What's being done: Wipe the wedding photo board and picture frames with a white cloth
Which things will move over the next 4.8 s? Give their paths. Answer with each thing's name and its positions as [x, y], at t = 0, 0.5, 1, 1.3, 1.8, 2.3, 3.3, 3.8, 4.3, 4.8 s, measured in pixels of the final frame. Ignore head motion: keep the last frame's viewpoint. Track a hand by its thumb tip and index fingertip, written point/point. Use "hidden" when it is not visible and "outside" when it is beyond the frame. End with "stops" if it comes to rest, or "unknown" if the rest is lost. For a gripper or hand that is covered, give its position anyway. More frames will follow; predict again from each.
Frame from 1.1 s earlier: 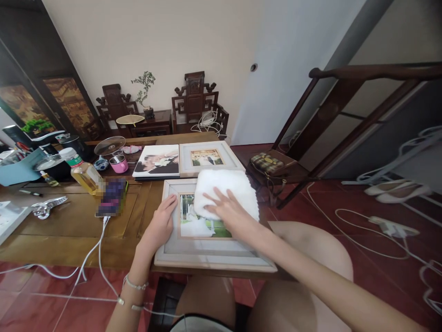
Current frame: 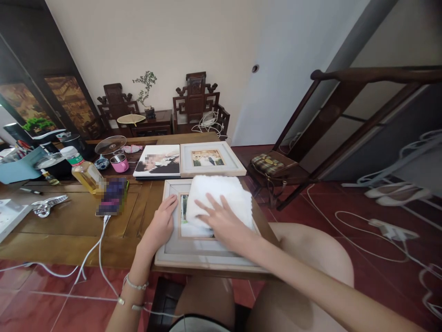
white fluffy cloth: [220, 203] [214, 229] [209, 198] [226, 273] [206, 208] [248, 253] [271, 240] [242, 195] [256, 242] [232, 199]
right hand: [221, 227]/[197, 218] [214, 259]/[186, 248] [211, 221]/[188, 212] [209, 316]/[193, 307] [207, 238]/[181, 222] [251, 289]/[221, 283] [271, 271]/[239, 264] [244, 215]/[218, 205] [258, 265]/[221, 253] [233, 221]/[207, 210]

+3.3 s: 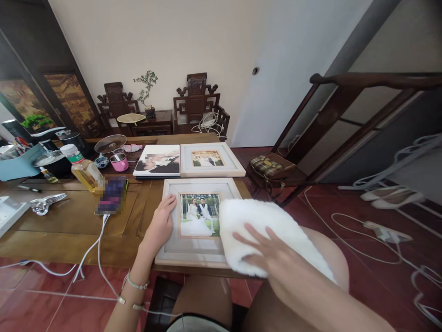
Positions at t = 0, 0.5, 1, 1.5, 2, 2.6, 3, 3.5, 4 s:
white fluffy cloth: [269, 240] [241, 196] [255, 242] [231, 200] [233, 231] [220, 178] [182, 183] [238, 184] [255, 246]
right hand: [269, 270]/[238, 264] [243, 215]/[217, 205] [256, 264]/[220, 252] [232, 221]/[206, 210] [234, 264]/[202, 251] [224, 198]/[198, 184] [186, 193]/[167, 191] [246, 198]/[219, 193] [283, 266]/[236, 250]

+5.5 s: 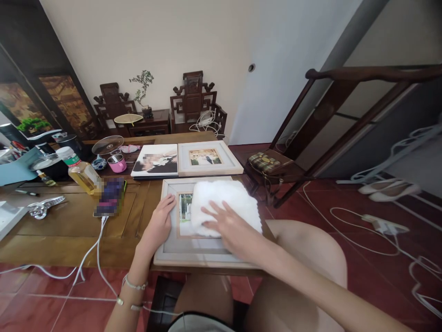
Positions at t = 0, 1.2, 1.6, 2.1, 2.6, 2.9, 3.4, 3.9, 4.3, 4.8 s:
white fluffy cloth: [225, 208] [215, 257] [207, 182] [198, 226] [246, 218] [246, 166] [257, 240] [229, 193] [244, 232] [226, 202]
left hand: [168, 213]/[179, 201] [170, 211]/[179, 200] [175, 209]/[176, 191] [167, 206]/[169, 190] [170, 215]/[179, 198] stops
right hand: [228, 234]/[201, 226] [228, 292]/[190, 289] [208, 203]/[185, 192] [200, 266]/[174, 250] [264, 246]/[230, 247] [251, 190]/[226, 182] [258, 268]/[230, 257] [230, 213]/[209, 199] [243, 251]/[215, 239] [231, 226]/[204, 211]

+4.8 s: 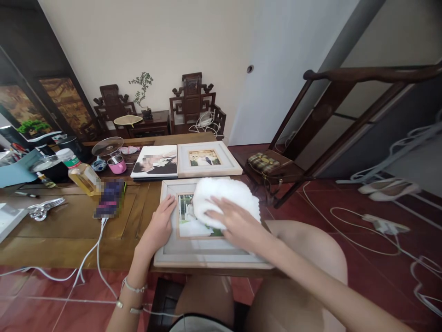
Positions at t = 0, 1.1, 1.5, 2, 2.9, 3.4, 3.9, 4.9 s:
white fluffy cloth: [225, 203] [219, 187] [217, 227] [210, 206] [243, 209] [223, 199] [229, 185] [231, 185]
left hand: [166, 217]/[179, 201] [167, 217]/[180, 202] [167, 216]/[179, 201] [171, 213]/[180, 200] [175, 214]/[178, 202] [174, 213]/[178, 202] [174, 213]/[178, 202] [166, 218]/[177, 202]
right hand: [230, 226]/[203, 212] [217, 209]/[197, 195] [222, 255]/[192, 249] [211, 230]/[187, 214] [263, 236]/[232, 234] [247, 218]/[221, 211] [242, 202]/[216, 196] [235, 207]/[213, 195]

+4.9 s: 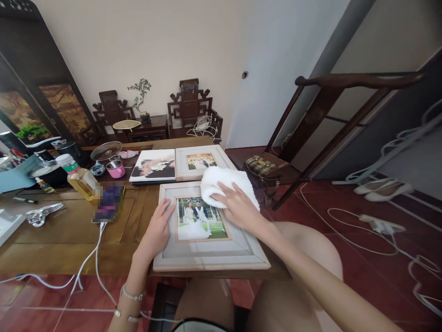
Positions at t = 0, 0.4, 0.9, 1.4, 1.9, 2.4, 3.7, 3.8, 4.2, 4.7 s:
white fluffy cloth: [228, 188] [248, 242] [231, 192] [246, 249] [223, 193] [231, 252] [205, 217] [206, 199] [194, 228] [230, 225]
left hand: [165, 222]/[176, 206] [165, 220]/[176, 205] [165, 221]/[176, 205] [165, 220]/[176, 205] [165, 221]/[176, 206] [165, 220]/[176, 206] [169, 215]/[175, 203] [170, 214]/[173, 201] [163, 210]/[168, 198] [173, 218]/[178, 206]
right hand: [232, 209]/[210, 199] [258, 278]/[219, 266] [231, 213]/[210, 200] [249, 280]/[214, 271] [224, 215]/[202, 201] [235, 287]/[200, 282] [217, 243]/[186, 234] [213, 224]/[186, 214] [194, 263]/[169, 255] [249, 247]/[219, 232]

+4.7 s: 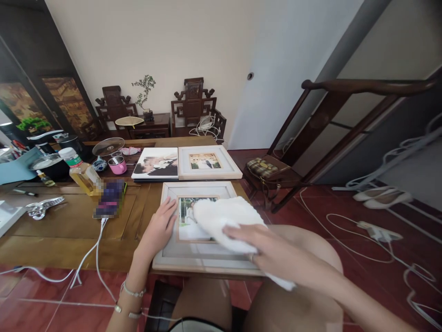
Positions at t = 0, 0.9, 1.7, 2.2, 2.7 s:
white fluffy cloth: [233, 226] [233, 197] [252, 212] [253, 227] [265, 253]
white picture frame with garden wedding photo: [203, 220] [203, 220] [203, 221] [193, 226] [174, 173]
left hand: [176, 216]/[181, 204] [167, 219]/[179, 204] [170, 214]/[159, 196] [157, 222]/[158, 219] [130, 182]/[141, 182]
right hand: [253, 248]/[222, 232] [248, 220]/[217, 213] [274, 236]/[252, 232] [275, 248]/[259, 254] [298, 245]/[262, 249]

